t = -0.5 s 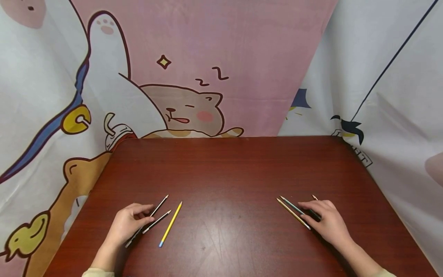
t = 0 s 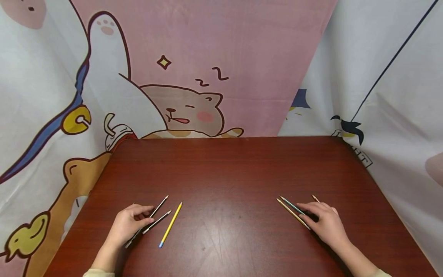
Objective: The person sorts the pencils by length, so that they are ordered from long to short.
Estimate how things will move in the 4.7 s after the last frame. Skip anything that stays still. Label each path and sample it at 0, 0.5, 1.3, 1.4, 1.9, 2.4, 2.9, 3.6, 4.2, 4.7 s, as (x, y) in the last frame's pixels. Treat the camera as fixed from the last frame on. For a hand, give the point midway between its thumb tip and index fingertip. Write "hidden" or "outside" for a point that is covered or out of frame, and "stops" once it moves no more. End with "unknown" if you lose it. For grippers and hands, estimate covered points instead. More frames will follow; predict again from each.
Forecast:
long black pencil: (147, 221) (147, 221) (147, 220) (147, 220) (148, 218) (148, 216) (154, 207) (173, 197) (179, 186) (179, 177)
long teal pencil: (303, 215) (303, 215) (303, 214) (303, 214) (303, 212) (303, 206) (295, 199) (267, 195) (250, 195) (239, 197)
left hand: (158, 216) (159, 216) (159, 215) (158, 215) (157, 214) (157, 211) (162, 202) (179, 191) (185, 180) (185, 171)
right hand: (304, 212) (304, 212) (305, 211) (304, 211) (304, 209) (306, 204) (297, 195) (271, 192) (254, 192) (243, 193)

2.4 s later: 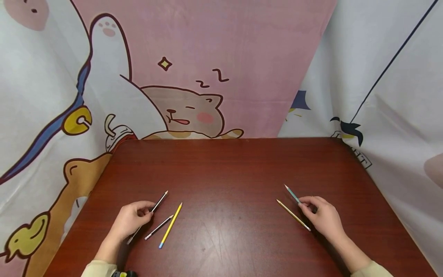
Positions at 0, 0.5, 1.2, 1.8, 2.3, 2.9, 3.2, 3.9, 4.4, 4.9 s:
long black pencil: (148, 216) (154, 208) (173, 198) (179, 186) (179, 177) stops
long teal pencil: (302, 207) (294, 200) (267, 196) (250, 196) (239, 197) (229, 201) (225, 200) (215, 194) (204, 187) (200, 183)
left hand: (157, 211) (162, 203) (180, 192) (185, 181) (185, 172) stops
right hand: (306, 205) (297, 196) (270, 193) (254, 193) (243, 194) (232, 197) (228, 197) (218, 190) (208, 184) (204, 180)

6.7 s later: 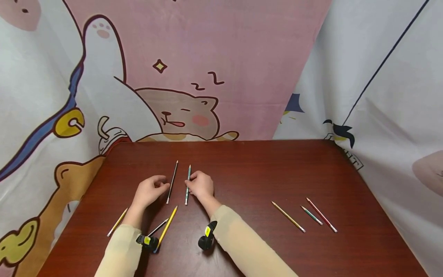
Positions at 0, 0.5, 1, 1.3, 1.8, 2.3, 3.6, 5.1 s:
left hand: (171, 182) (168, 186) (167, 190) (166, 193) (167, 194) (171, 198) (173, 217) (173, 227)
right hand: (192, 181) (191, 182) (188, 181) (187, 180) (187, 181) (191, 184) (251, 202) (292, 216)

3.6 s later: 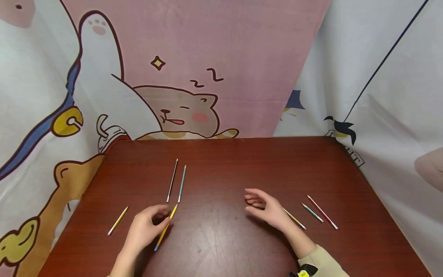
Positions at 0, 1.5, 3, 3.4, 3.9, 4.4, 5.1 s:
left hand: (173, 216) (173, 225) (177, 222) (177, 221) (177, 220) (177, 219) (179, 215)
right hand: (251, 201) (292, 214) (290, 214) (291, 213) stops

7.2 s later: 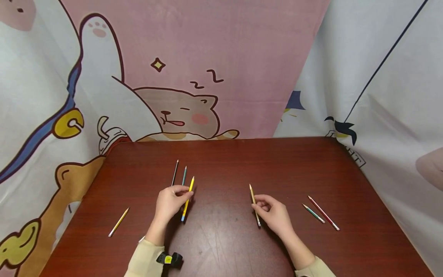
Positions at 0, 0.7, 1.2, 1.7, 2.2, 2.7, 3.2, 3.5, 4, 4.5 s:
yellow pencil with blue end: (188, 199) (191, 190) (190, 188) stops
pale yellow pencil with white end: (255, 205) (249, 203) (244, 201) (242, 201) (233, 199) (223, 195) (219, 194) (218, 194) (216, 193) (214, 191)
left hand: (196, 192) (197, 184) (197, 182) (199, 181) (198, 181) (197, 181) (198, 180) (197, 180) (196, 182) (199, 186)
right hand: (259, 204) (253, 202) (248, 201) (246, 200) (237, 197) (227, 193) (223, 192) (222, 192) (219, 191) (218, 190)

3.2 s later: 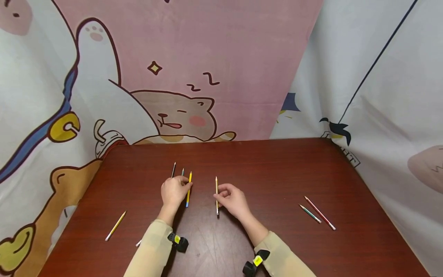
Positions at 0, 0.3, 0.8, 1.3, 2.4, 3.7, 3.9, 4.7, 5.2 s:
pale yellow pencil with white end: (217, 195) (215, 195) (213, 194) (212, 193) (203, 189) (199, 188) stops
left hand: (195, 182) (195, 181) (194, 184) (196, 187) (193, 186) (187, 195) (185, 196) (181, 201) (181, 203)
right hand: (221, 194) (219, 193) (216, 193) (215, 191) (207, 187) (203, 185) (203, 185) (208, 189) (224, 195)

